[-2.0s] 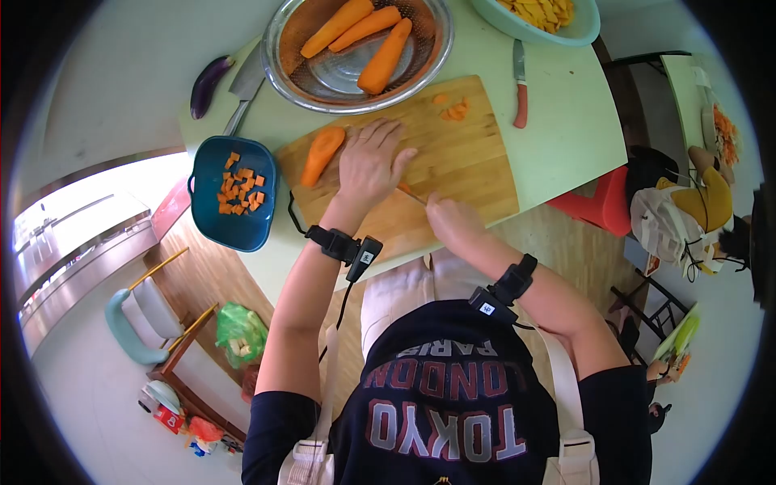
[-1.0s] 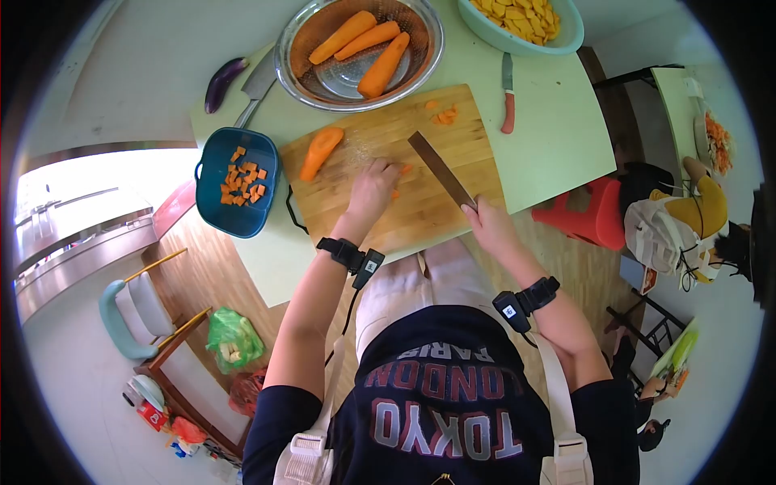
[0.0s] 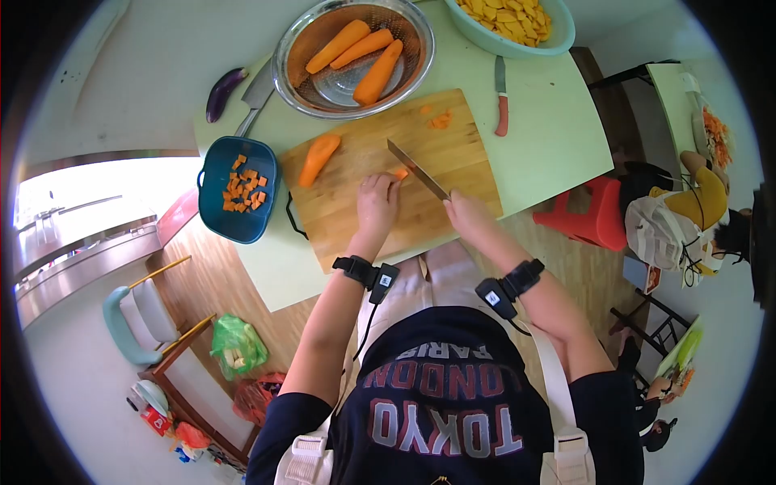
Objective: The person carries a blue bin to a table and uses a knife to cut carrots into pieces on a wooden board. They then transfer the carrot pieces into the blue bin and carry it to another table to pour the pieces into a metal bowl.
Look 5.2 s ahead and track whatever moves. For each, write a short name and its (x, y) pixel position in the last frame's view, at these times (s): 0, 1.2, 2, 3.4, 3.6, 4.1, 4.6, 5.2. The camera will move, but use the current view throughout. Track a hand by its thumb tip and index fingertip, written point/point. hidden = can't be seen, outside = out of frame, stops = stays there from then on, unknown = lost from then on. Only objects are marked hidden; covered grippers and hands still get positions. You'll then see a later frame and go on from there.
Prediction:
steel cleaver: (423, 175) (427, 194) (423, 215) (405, 202) (410, 223) (396, 214) (466, 179) (415, 205)
bunch of carrot cubes: hidden hidden hidden (405, 179) (405, 179) (405, 179) (405, 179) (383, 187)
left hand: (397, 184)/(396, 183) (385, 211)/(382, 203) (386, 208)/(386, 206) (375, 215)/(373, 212) (385, 214)/(384, 211) (383, 214)/(383, 211) (393, 207)/(389, 191) (381, 197)/(373, 177)
right hand: (447, 204)/(454, 206) (448, 225)/(456, 226) (454, 245)/(456, 242) (430, 230)/(439, 231) (438, 249)/(442, 245) (428, 244)/(433, 239) (480, 201)/(485, 212) (428, 223)/(440, 230)

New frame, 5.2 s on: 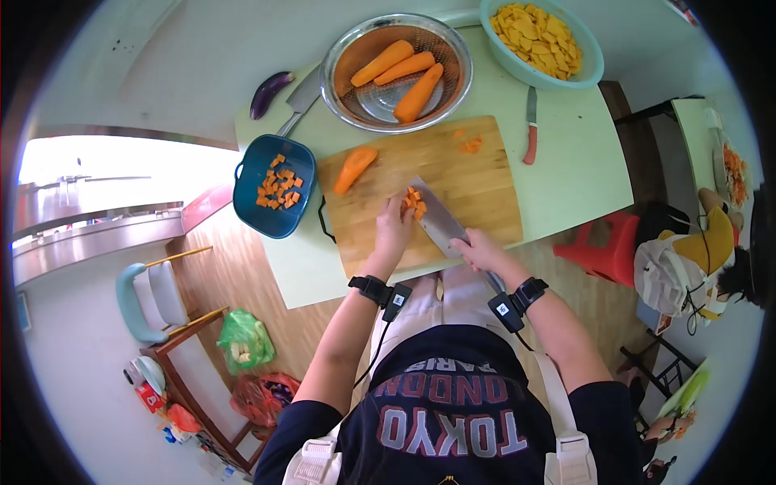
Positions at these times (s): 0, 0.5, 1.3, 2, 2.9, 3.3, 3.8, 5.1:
steel cleaver: (441, 223) (326, 210) (458, 202) (466, 199) (463, 199) (463, 199) (463, 199) (430, 213)
large carrot piece: (355, 167) (355, 167) (359, 163) (406, 205) stops
bunch of carrot cubes: (413, 202) (286, 185) hidden hidden hidden hidden hidden hidden
left hand: (410, 211)/(405, 192) (300, 198)/(289, 184) (346, 180)/(339, 165) (395, 222)/(384, 201) (366, 213)/(360, 204) (366, 216)/(359, 205) (358, 230)/(351, 219) (387, 216)/(381, 213)
right hand: (451, 241)/(462, 249) (331, 226)/(342, 232) (471, 230)/(480, 232) (486, 234)/(496, 215) (262, 369)/(270, 333) (271, 366)/(276, 334) (389, 283)/(395, 267) (455, 227)/(465, 224)

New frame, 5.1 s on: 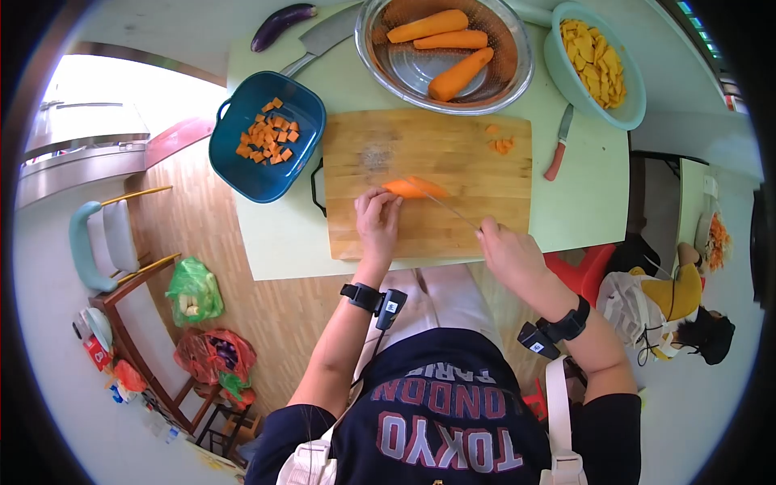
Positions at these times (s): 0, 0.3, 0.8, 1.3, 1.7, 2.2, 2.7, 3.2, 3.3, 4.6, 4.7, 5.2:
steel cleaver: (451, 210) (439, 204) (434, 204) (400, 186) (415, 192) (416, 192) (427, 186) (492, 204) (483, 200) (476, 230) (475, 229) (470, 209)
large carrot piece: (413, 188) (417, 187) (419, 190) (417, 186) (428, 173) (428, 173) (428, 173) (446, 172) (457, 184) (474, 196) stops
small carrot wedge: hidden hidden hidden hidden hidden (403, 198) (409, 200) (342, 143) stops
left hand: (398, 200)/(393, 195) (399, 195)/(395, 193) (395, 196)/(391, 195) (390, 191)/(385, 188) (410, 136)/(395, 112) (415, 135)/(398, 109) (403, 214)/(408, 197) (426, 173)/(420, 160) (441, 185)/(434, 169) (460, 210)/(464, 201) stops
right hand: (481, 236)/(491, 234) (489, 236)/(491, 229) (486, 235)/(488, 229) (455, 214)/(456, 205) (452, 214)/(452, 205) (449, 209)/(449, 200) (455, 210)/(465, 208) (512, 238)/(517, 242) (505, 237)/(510, 241) (502, 276)/(507, 273) (501, 276)/(506, 274) (496, 258)/(499, 257)

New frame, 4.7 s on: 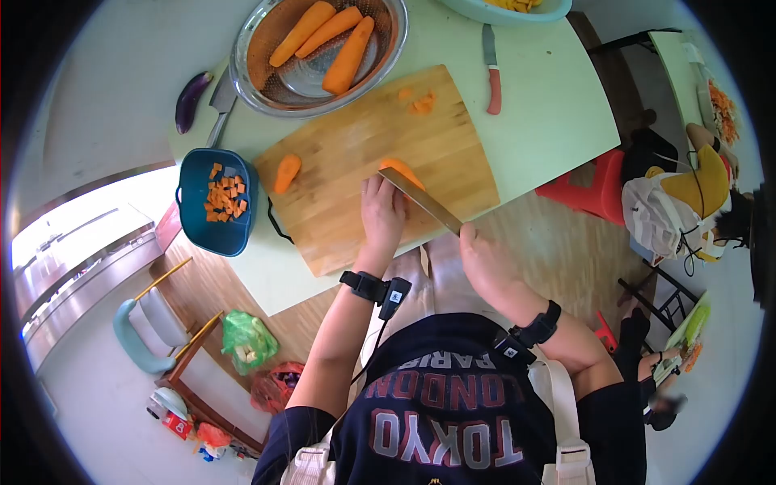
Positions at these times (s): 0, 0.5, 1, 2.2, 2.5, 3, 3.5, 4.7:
steel cleaver: (426, 202) (413, 183) (388, 162) (423, 202) (414, 193) (418, 194) (416, 192) (415, 203)
left hand: (397, 191)/(399, 179) (398, 185)/(399, 178) (399, 185)/(400, 179) (396, 189)/(397, 179) (396, 187)/(397, 181) (420, 130)/(410, 131) (417, 126)/(410, 115) (393, 131)/(389, 120)
right hand: (469, 242)/(472, 238) (455, 225)/(458, 222) (424, 200)/(428, 196) (456, 241)/(469, 243) (447, 233)/(460, 241) (443, 229)/(454, 237) (442, 229)/(451, 234) (451, 243)/(461, 247)

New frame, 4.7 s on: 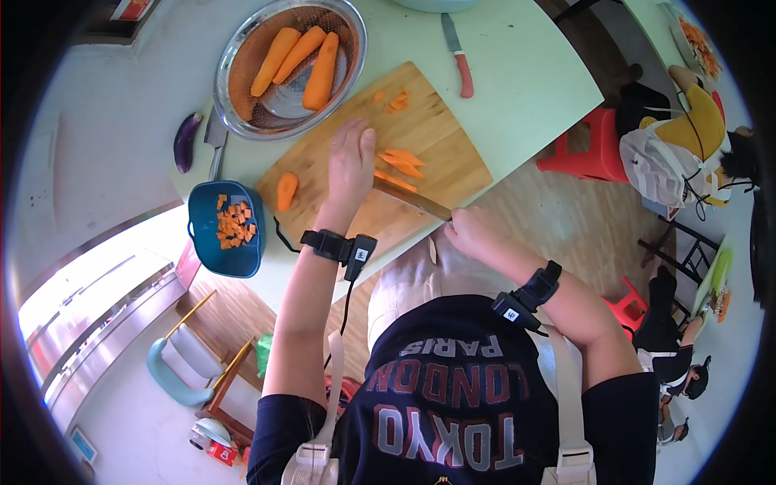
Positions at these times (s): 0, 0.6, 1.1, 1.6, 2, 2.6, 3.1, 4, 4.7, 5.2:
left hand: (370, 133)/(365, 124) (366, 130)/(357, 140) (358, 131)/(352, 141) (359, 132)/(349, 135) (334, 149)/(322, 142) (361, 130)/(348, 124) (363, 123)/(355, 125) (362, 127)/(356, 132) (363, 134)/(353, 139) (322, 154)/(316, 148)
right hand: (448, 229)/(460, 231) (448, 223)/(459, 227) (445, 220)/(451, 223) (451, 212)/(458, 211) (450, 236)/(459, 237) (451, 229)/(458, 232) (447, 228)/(456, 232) (444, 229)/(456, 233) (444, 224)/(452, 227) (453, 232)/(463, 235)

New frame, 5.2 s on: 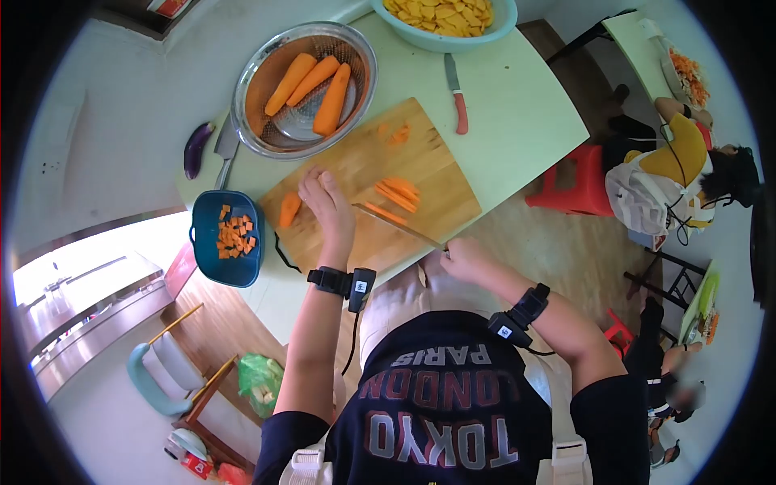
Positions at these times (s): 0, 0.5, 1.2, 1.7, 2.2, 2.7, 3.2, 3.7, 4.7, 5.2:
steel cleaver: (404, 228) (400, 225) (398, 224) (395, 225) (397, 224) (403, 216) (408, 229) (456, 211) (462, 198) (439, 202)
large carrot piece: (390, 204) (390, 204) (390, 204) (390, 204) (390, 204) (390, 204) (390, 204) (396, 197) (405, 182) (389, 186)
left hand: (331, 175)/(325, 169) (351, 154)/(341, 147) (353, 155)/(342, 159) (354, 154)/(349, 165) (356, 158)/(350, 165) (348, 157)/(342, 158) (322, 199)/(308, 193) (411, 226)/(411, 191) (398, 191)/(407, 178) (382, 196)/(377, 189)
right hand: (443, 255)/(452, 259) (435, 251)/(445, 256) (432, 249)/(442, 253) (429, 249)/(439, 254) (427, 249)/(438, 254) (435, 239)/(445, 239) (446, 257)/(453, 258) (474, 246)/(483, 255) (481, 232)/(493, 237) (467, 235)/(470, 226)

